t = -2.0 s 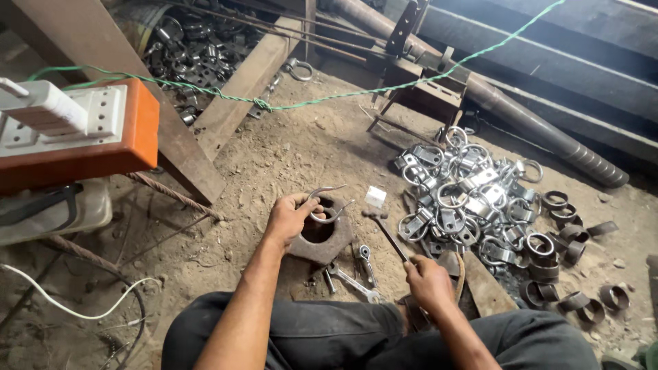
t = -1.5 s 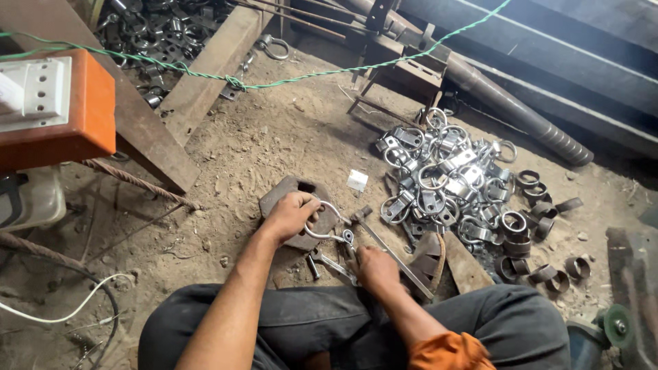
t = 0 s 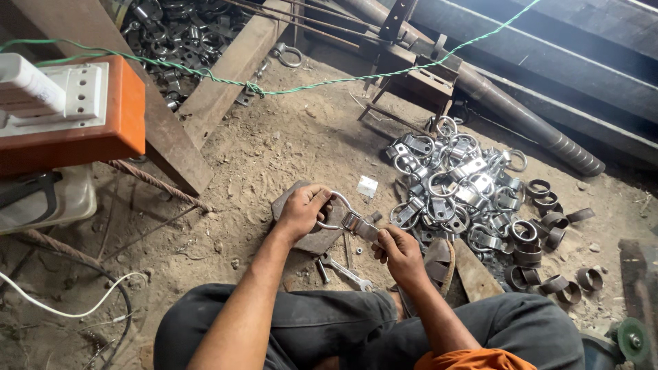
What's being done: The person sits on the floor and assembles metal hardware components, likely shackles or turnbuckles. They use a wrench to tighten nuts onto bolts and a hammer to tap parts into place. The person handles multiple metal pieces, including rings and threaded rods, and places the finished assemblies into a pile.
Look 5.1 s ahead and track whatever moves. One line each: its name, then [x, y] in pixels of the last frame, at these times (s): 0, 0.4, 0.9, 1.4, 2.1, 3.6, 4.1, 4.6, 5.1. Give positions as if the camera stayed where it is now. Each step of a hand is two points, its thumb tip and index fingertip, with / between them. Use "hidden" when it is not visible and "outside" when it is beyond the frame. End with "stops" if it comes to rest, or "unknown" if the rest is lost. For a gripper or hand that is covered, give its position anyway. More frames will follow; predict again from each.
U-shaped steel shackle: [332, 211] [332, 211] [341, 206] [316, 209] [316, 209] [324, 200] [317, 208] [315, 212] [316, 204]
metal-handled hammer: [376, 220] [376, 220] [385, 242] [386, 243] [359, 228] [407, 199] [408, 197] [589, 226] [416, 197]
looped steel strap bracket: [363, 228] [362, 228] [376, 250] stops
left hand: [329, 191]/[334, 196] [329, 191]/[335, 195] [330, 190]/[338, 191] [309, 208]/[309, 203] [308, 217]/[307, 211] [313, 192]/[319, 196] [309, 202]/[311, 203] [307, 213]/[307, 208] [305, 197]/[303, 200]
right hand: [381, 232]/[373, 237] [381, 233]/[373, 238] [379, 248]/[381, 250] [396, 253]/[399, 253] [363, 244]/[358, 260] [388, 231]/[389, 242] [386, 231]/[385, 244] [511, 234]/[478, 233] [396, 237]/[393, 247]

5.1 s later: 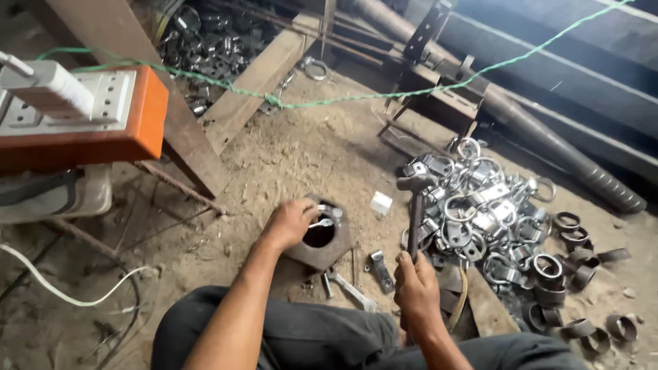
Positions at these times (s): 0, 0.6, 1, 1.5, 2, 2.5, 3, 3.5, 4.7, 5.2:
U-shaped steel shackle: [326, 216] [332, 215] [343, 228] [341, 228] [348, 238] [347, 239] [352, 242] [363, 246] [321, 231] [321, 220]
metal-handled hammer: [415, 221] [401, 244] [397, 257] [397, 257] [397, 257] [397, 257] [397, 257] [397, 257] [478, 299] [418, 262]
looped steel strap bracket: [381, 271] [381, 271] [378, 262] [385, 257] [382, 261] [384, 259] [389, 297] stops
left hand: [316, 209]/[314, 211] [323, 202]/[329, 209] [336, 213]/[341, 220] [335, 214]/[339, 221] [343, 221]/[348, 228] [342, 221]/[348, 228] [347, 228]/[353, 226] [350, 240]/[353, 236] [316, 229]/[313, 226] [312, 212]/[314, 217]
right hand: [403, 258]/[399, 267] [405, 274]/[411, 251] [377, 278]/[389, 273] [385, 269]/[397, 259] [394, 265]/[399, 247] [393, 268]/[400, 254] [377, 267]/[377, 254] [393, 249]/[385, 254] [489, 262]/[462, 264] [424, 274]/[424, 273]

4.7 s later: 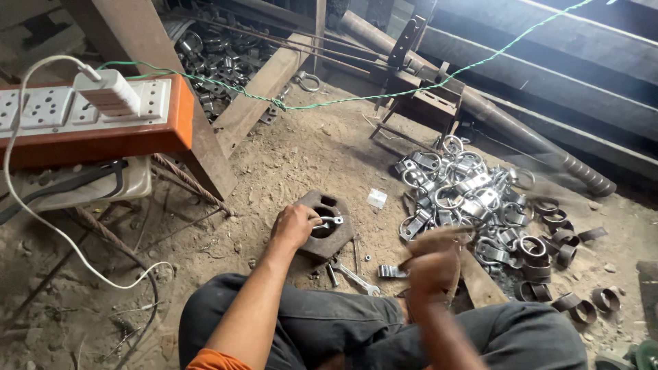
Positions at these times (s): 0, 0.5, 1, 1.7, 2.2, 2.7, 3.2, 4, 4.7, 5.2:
U-shaped steel shackle: [326, 222] [326, 210] [341, 216] [355, 236] [356, 239] [358, 242] [372, 245] [376, 244] [378, 258] [378, 258]
metal-handled hammer: [463, 234] [415, 232] [408, 233] [437, 243] [437, 243] [437, 243] [437, 243] [437, 243] [408, 226] [399, 222]
looped steel strap bracket: [391, 271] [391, 271] [391, 271] [393, 240] [386, 244] [390, 246] [401, 249] [389, 226] [364, 219] [342, 225]
left hand: [321, 221]/[319, 219] [318, 204]/[319, 208] [329, 207]/[334, 213] [346, 221]/[349, 230] [350, 224]/[353, 233] [353, 227]/[356, 237] [366, 238]/[367, 239] [380, 249]/[378, 246] [356, 231]/[357, 223] [323, 229]/[326, 228]
right hand: [476, 228]/[454, 234] [422, 255]/[423, 255] [416, 257]/[413, 245] [386, 256]/[390, 235] [381, 257]/[390, 234] [386, 259]/[393, 230] [383, 262]/[386, 240] [394, 236]/[389, 219] [412, 242]/[416, 236] [401, 241]/[391, 238]

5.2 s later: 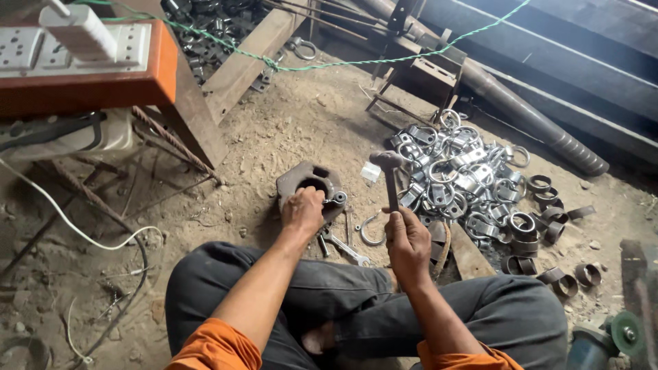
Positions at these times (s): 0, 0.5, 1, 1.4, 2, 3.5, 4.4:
metal-handled hammer: [392, 190] [365, 200] [375, 207] [370, 209] [368, 207] [373, 220] [408, 221]
left hand: [315, 205]/[318, 204] [314, 207]/[319, 204] [322, 205]/[317, 204] [320, 207]/[316, 206] [316, 207]/[313, 206] [308, 206]/[314, 208] [337, 196]/[337, 191]
right hand: [393, 217]/[382, 215] [372, 222]/[369, 229] [377, 225]/[378, 226] [373, 227]/[373, 230] [371, 227]/[364, 234] [382, 235]/[381, 229] [418, 231]/[416, 217]

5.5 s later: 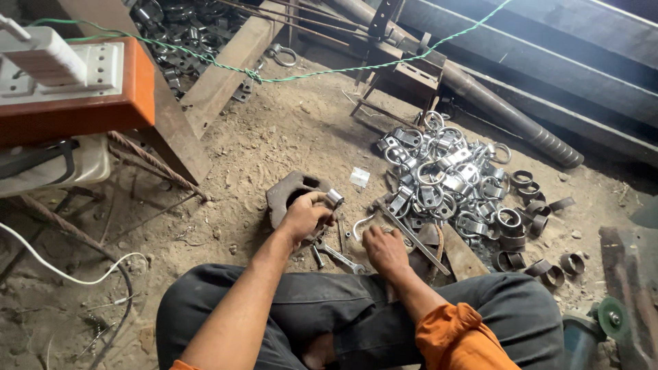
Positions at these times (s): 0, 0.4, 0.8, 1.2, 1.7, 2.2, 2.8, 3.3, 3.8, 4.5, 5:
U-shaped steel shackle: [361, 226] [377, 193] [357, 194] [342, 182] [328, 174] [319, 169] [323, 209] [346, 237] [344, 221] [344, 221] [355, 227]
looped steel strap bracket: [330, 201] [340, 212] [342, 213] [329, 214] [322, 209] [320, 207] [323, 237] [340, 265] [340, 255] [342, 256] [351, 262]
short steel bolt: [317, 256] [317, 256] [317, 256] [317, 256] [317, 256] [324, 260] [354, 243] [380, 248] [364, 238] [361, 242] [368, 245]
left hand: [330, 210]/[335, 201] [336, 222]/[341, 203] [349, 217]/[348, 213] [330, 186]/[334, 199] [318, 180]/[327, 189] [310, 177]/[321, 184] [314, 206]/[323, 212] [337, 230]/[339, 230] [331, 220]/[337, 219] [328, 223]/[338, 216] [337, 230]/[345, 217]
right hand: [369, 240]/[370, 238] [396, 197]/[392, 198] [372, 196]/[368, 199] [350, 228]/[348, 224] [357, 224]/[348, 220] [324, 266]/[327, 261] [362, 250]/[366, 245] [387, 257]/[384, 245] [375, 245]/[372, 237] [374, 245]/[373, 237] [381, 243]/[377, 235]

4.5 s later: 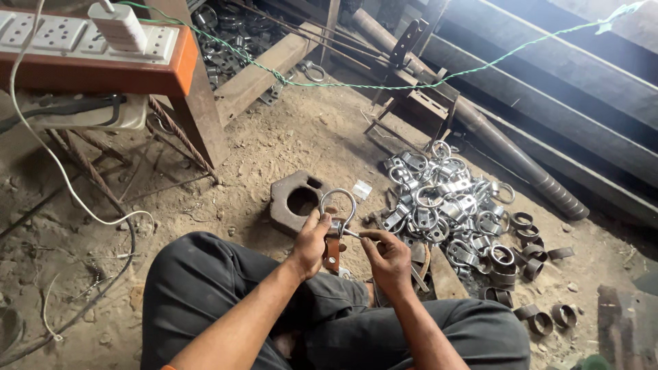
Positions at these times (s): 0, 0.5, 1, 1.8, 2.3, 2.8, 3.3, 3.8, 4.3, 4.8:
U-shaped steel shackle: [337, 206] [344, 209] [342, 210] [347, 212] stops
looped steel strap bracket: [333, 247] [340, 252] [340, 254] [347, 256] [349, 261] [352, 253] [355, 256] stops
short steel bolt: [352, 233] [357, 238] [356, 240] [363, 239] [363, 242] hidden hidden hidden hidden hidden
left hand: [326, 213]/[336, 210] [333, 220]/[342, 211] [332, 222]/[342, 215] [337, 224]/[349, 215] [339, 227]/[351, 217] [346, 230]/[355, 221] [348, 229]/[358, 230] stops
right hand: [363, 239]/[364, 233] [370, 239]/[368, 231] [370, 242]/[368, 237] [377, 238]/[377, 238] [375, 238]/[373, 235] [348, 255]/[364, 231] [353, 255]/[357, 233] stops

